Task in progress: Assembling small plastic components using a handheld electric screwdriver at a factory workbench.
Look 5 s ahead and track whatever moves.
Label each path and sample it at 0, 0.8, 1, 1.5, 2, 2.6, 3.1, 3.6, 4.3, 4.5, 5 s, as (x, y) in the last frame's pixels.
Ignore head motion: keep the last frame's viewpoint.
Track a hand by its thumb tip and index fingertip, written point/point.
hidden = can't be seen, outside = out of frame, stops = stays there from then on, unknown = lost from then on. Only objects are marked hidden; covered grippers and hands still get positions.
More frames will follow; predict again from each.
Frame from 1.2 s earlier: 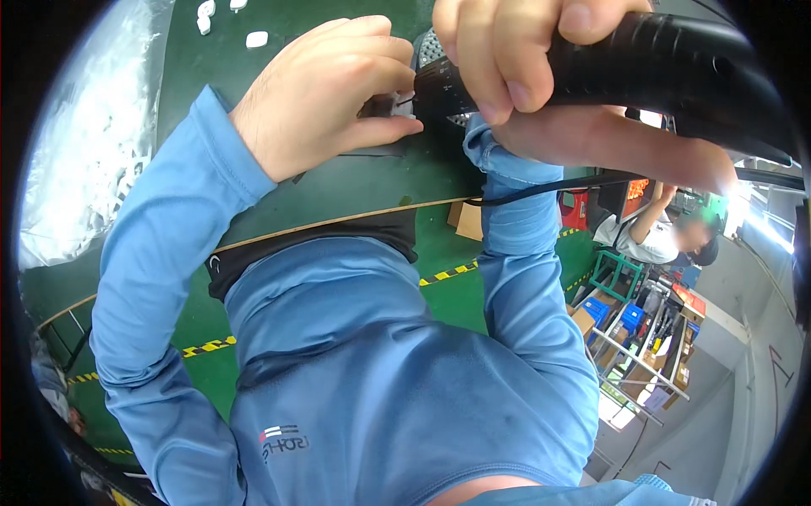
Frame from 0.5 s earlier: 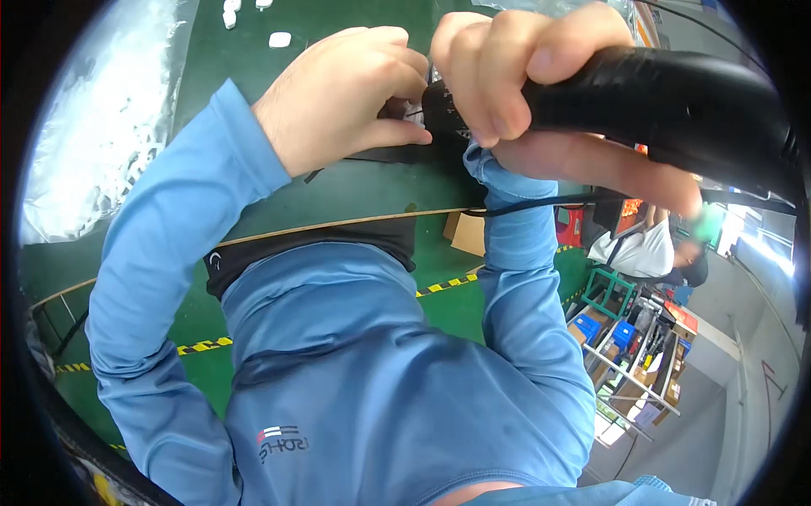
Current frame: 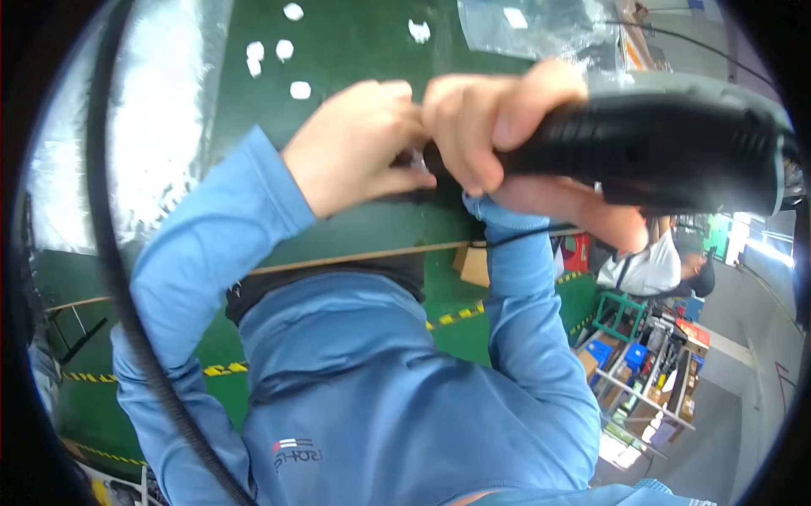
black electric screwdriver: (608, 142) (662, 155) (633, 114) (614, 84) (510, 47) (492, 66) stops
small white plastic assembly: (416, 159) (445, 98) hidden hidden hidden hidden hidden hidden hidden hidden hidden
small white square plastic cap: (300, 90) (300, 90) (300, 90) (300, 90) (300, 90) (455, 117) (415, 160) (417, 162) stops
white U-shaped plastic clip: (419, 30) (419, 30) (419, 30) (419, 30) (419, 30) (419, 30) (419, 30) (419, 30) (422, 80) (427, 131) (443, 147)
left hand: (427, 178)/(424, 152) (444, 104)/(445, 81) outside (438, 3)/outside (291, 84)/(302, 56) (431, 101)/(445, 112) (326, 14)/(324, 22) (415, 24)/(389, 20) (414, 83)/(380, 84) (406, 129)/(389, 132) outside
right hand: (620, 271)/(525, 136) (685, 230)/(665, 139) (669, 183)/(626, 93) (652, 138)/(592, 43) (588, 60)/outside (423, 135)/(454, 90) (407, 179)/(412, 151) (406, 165)/(410, 150) (426, 148)/(446, 96) (413, 150)/(422, 106) (428, 166)/(438, 128)

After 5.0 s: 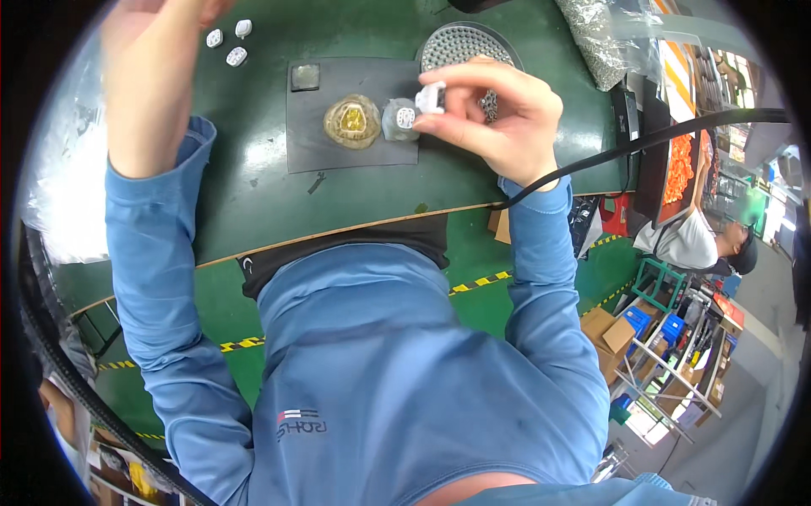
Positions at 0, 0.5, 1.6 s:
black electric screwdriver: (474, 4) (474, 4) (612, 48)
white U-shaped plastic clip: (430, 97) (410, 118) (399, 119)
left hand: outside outside (391, 133)/(399, 100)
right hand: (419, 122)/(422, 76) (411, 135)/(402, 100) (727, 137)/outside

